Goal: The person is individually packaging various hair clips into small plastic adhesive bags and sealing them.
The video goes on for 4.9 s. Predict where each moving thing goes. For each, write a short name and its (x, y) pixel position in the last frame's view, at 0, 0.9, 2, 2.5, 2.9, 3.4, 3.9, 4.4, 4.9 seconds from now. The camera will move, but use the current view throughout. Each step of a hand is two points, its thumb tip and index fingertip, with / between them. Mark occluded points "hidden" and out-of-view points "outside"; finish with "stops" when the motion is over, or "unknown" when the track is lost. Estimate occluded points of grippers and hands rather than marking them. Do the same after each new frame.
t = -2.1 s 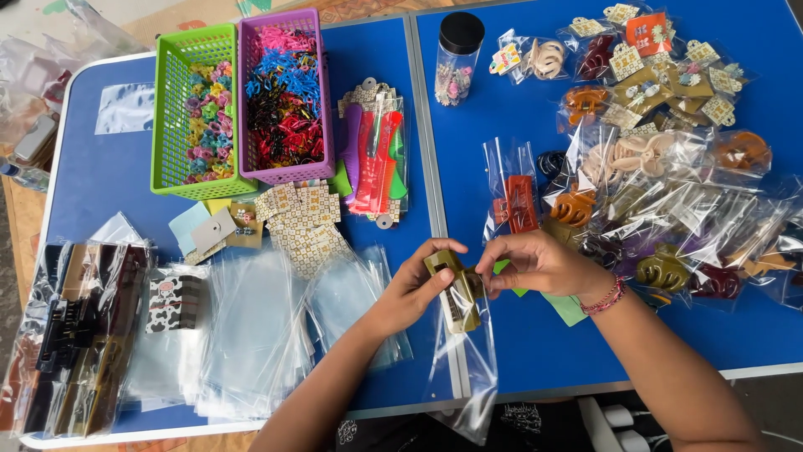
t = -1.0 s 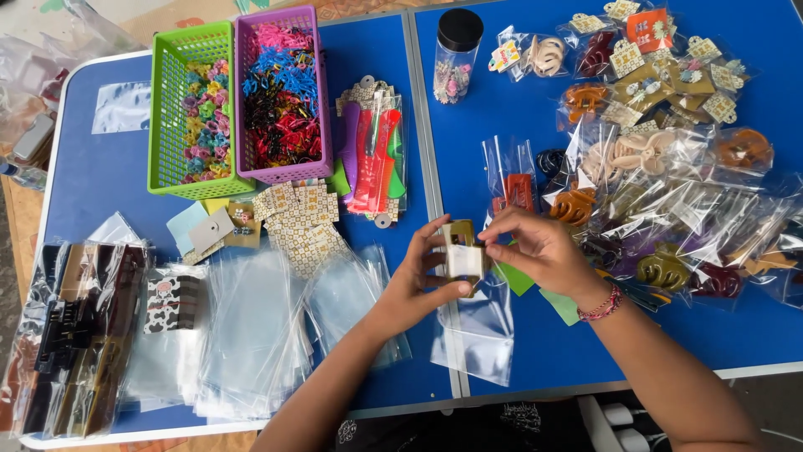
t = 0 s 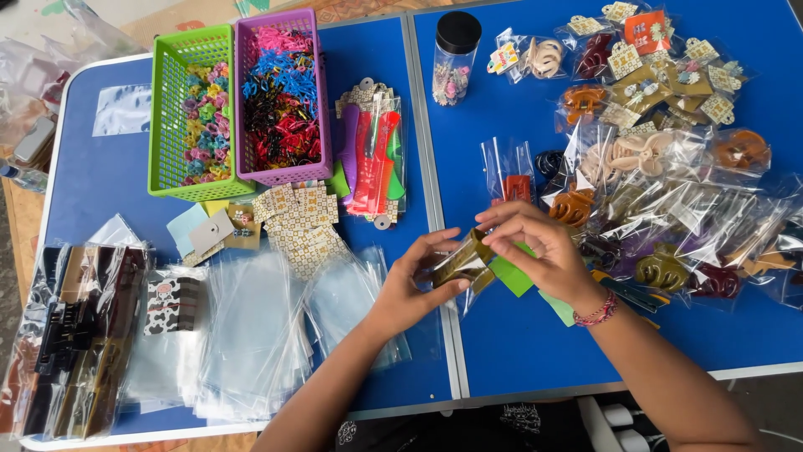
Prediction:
olive rectangular hair claw clip: (462, 264) (452, 228) (442, 241) (449, 230) (452, 230) (449, 244) (445, 243) (443, 241) (432, 244)
clear plastic adhesive bag: (449, 284) (431, 221) (424, 234) (436, 222) (439, 223) (438, 239) (436, 240) (433, 241) (426, 241)
left hand: (469, 287)/(459, 231) (432, 248)/(420, 207) (469, 275)/(455, 234) (443, 251)/(421, 213) (438, 256)/(421, 206) (369, 221)/(396, 207) (449, 262)/(416, 203) (442, 257)/(405, 206) (447, 263)/(415, 215)
right hand: (494, 250)/(483, 245) (482, 244)/(479, 207) (467, 261)/(468, 215) (467, 261)/(474, 222) (476, 260)/(481, 214) (476, 266)/(471, 222) (471, 262)/(474, 231) (461, 272)/(471, 242) (454, 280)/(459, 246)

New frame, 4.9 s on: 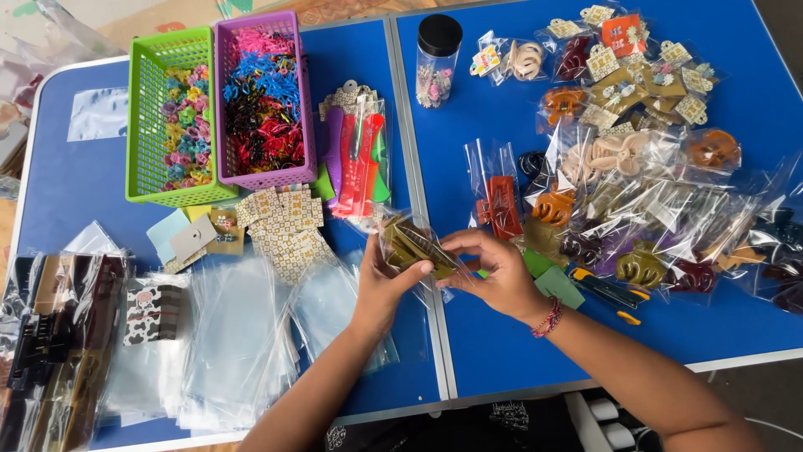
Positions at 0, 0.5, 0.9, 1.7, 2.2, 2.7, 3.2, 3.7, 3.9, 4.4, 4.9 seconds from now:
olive rectangular hair claw clip: (418, 247) (445, 212) (453, 210) (437, 233) (430, 248) (424, 260) (427, 254) (431, 241) (425, 241) (426, 248) (424, 239)
clear plastic adhesive bag: (412, 245) (441, 205) (448, 201) (437, 231) (428, 247) (433, 262) (436, 256) (440, 242) (438, 246) (443, 251) (442, 242)
left hand: (433, 266)/(401, 218) (457, 282)/(392, 209) (449, 267)/(432, 257) (457, 278)/(462, 284) (377, 237)/(350, 219) (421, 250)/(404, 223) (414, 244)/(413, 212) (412, 244)/(392, 204) (411, 243)/(397, 213) (421, 251)/(404, 224) (412, 244)/(401, 219)
right hand: (440, 283)/(444, 249) (458, 249)/(468, 217) (461, 252)/(475, 221) (460, 254)/(472, 225) (459, 264)/(455, 232) (456, 274)/(451, 244) (456, 270)/(453, 238) (471, 243)/(462, 214) (465, 254)/(456, 216) (464, 255)/(455, 226) (481, 228)/(477, 217)

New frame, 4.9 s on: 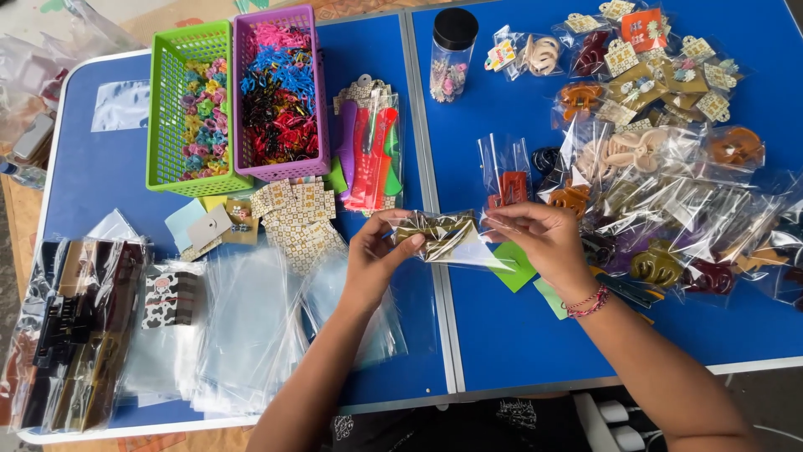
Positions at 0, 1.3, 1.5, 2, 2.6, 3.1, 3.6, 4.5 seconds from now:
olive rectangular hair claw clip: (434, 235) (457, 243) (456, 246) (431, 222) (467, 214) (469, 207) (444, 256) (553, 177)
clear plastic adhesive bag: (452, 237) (468, 233) (469, 236) (440, 205) (478, 195) (480, 193) (451, 240) (552, 155)
left hand: (422, 239)/(411, 214) (454, 269)/(447, 230) (454, 269)/(448, 231) (432, 249)/(419, 211) (441, 253)/(441, 232) (425, 235)/(435, 226) (455, 266)/(446, 236) (414, 243)/(394, 213)
right hand: (492, 224)/(488, 214) (482, 227)/(480, 218) (480, 232)/(481, 223) (504, 214)/(505, 187) (502, 210)/(504, 184) (510, 204)/(510, 200) (474, 240)/(472, 226) (567, 175)/(594, 153)

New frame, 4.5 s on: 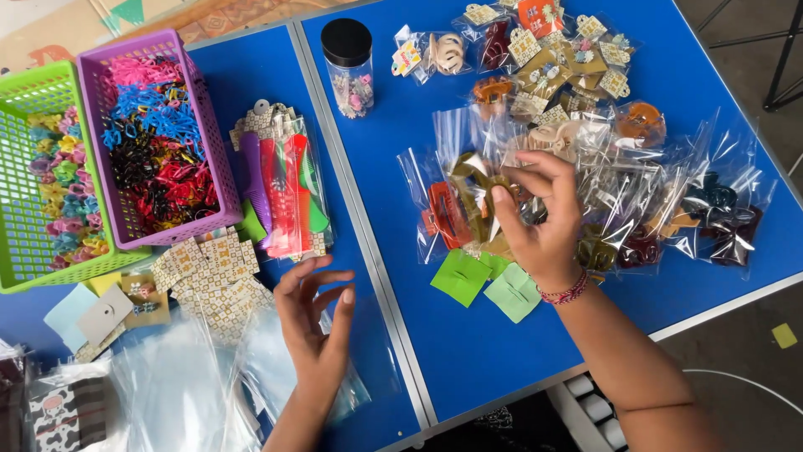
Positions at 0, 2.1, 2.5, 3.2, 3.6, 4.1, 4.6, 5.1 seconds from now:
olive rectangular hair claw clip: (479, 195) (459, 186) stops
clear plastic adhesive bag: (474, 169) (448, 164) stops
small clear plastic bag: hidden hidden hidden hidden (154, 344) (154, 369) (147, 366) (148, 364)
right hand: (493, 188)/(515, 162) (408, 300)/(410, 300) (411, 300)/(412, 295) (405, 290)/(405, 288) (411, 288)/(412, 284) stops

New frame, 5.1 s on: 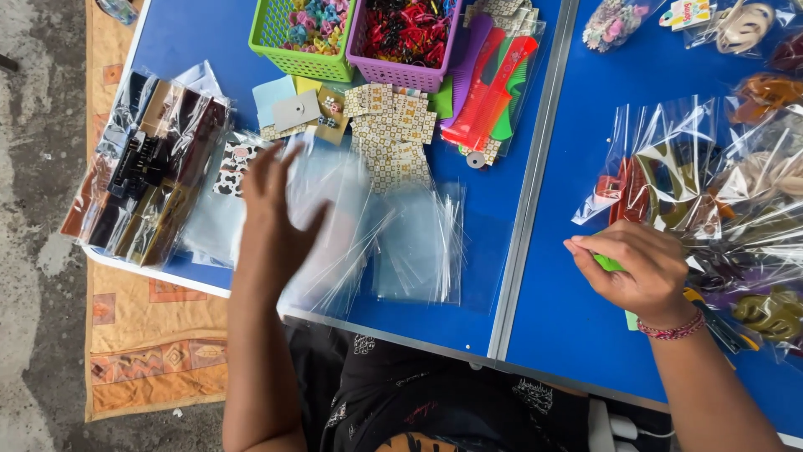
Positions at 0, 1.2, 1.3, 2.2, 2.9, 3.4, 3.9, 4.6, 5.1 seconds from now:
small clear plastic bag: (324, 176) (309, 171) (309, 169) (317, 187) (414, 193) (484, 207) (485, 229) (288, 196) (425, 223)
left hand: (329, 205)/(305, 145) (298, 183)/(273, 143) (297, 184)/(275, 144) (300, 158)/(294, 152) (383, 170)/(382, 163) (456, 183)/(456, 175) (458, 185)/(461, 176) (286, 194)/(258, 169) (446, 249)/(448, 221)

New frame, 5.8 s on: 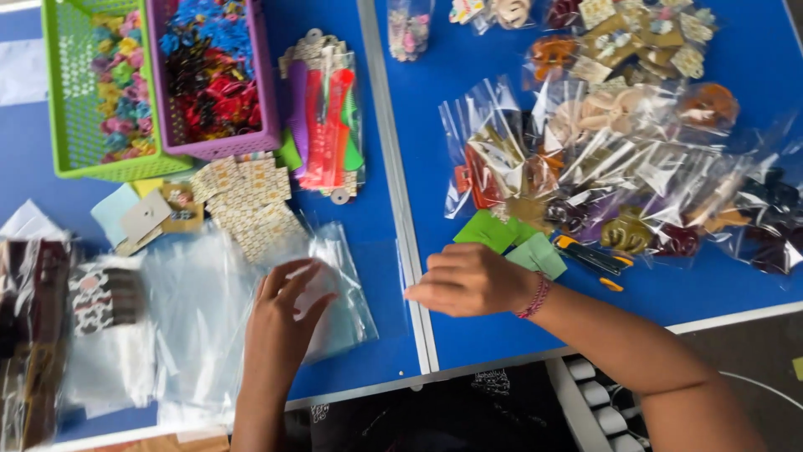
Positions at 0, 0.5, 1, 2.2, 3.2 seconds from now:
small clear plastic bag: (301, 266) (295, 254) (301, 251) (407, 263) (339, 271)
left hand: (331, 297)/(321, 264) (315, 280)/(318, 269) (312, 280)/(312, 269) (384, 249)/(354, 209) (329, 240)/(324, 227)
right hand: (414, 293)/(410, 294) (414, 291)/(412, 290) (415, 290)/(415, 289) (418, 250)/(414, 252) (535, 242)/(524, 220)

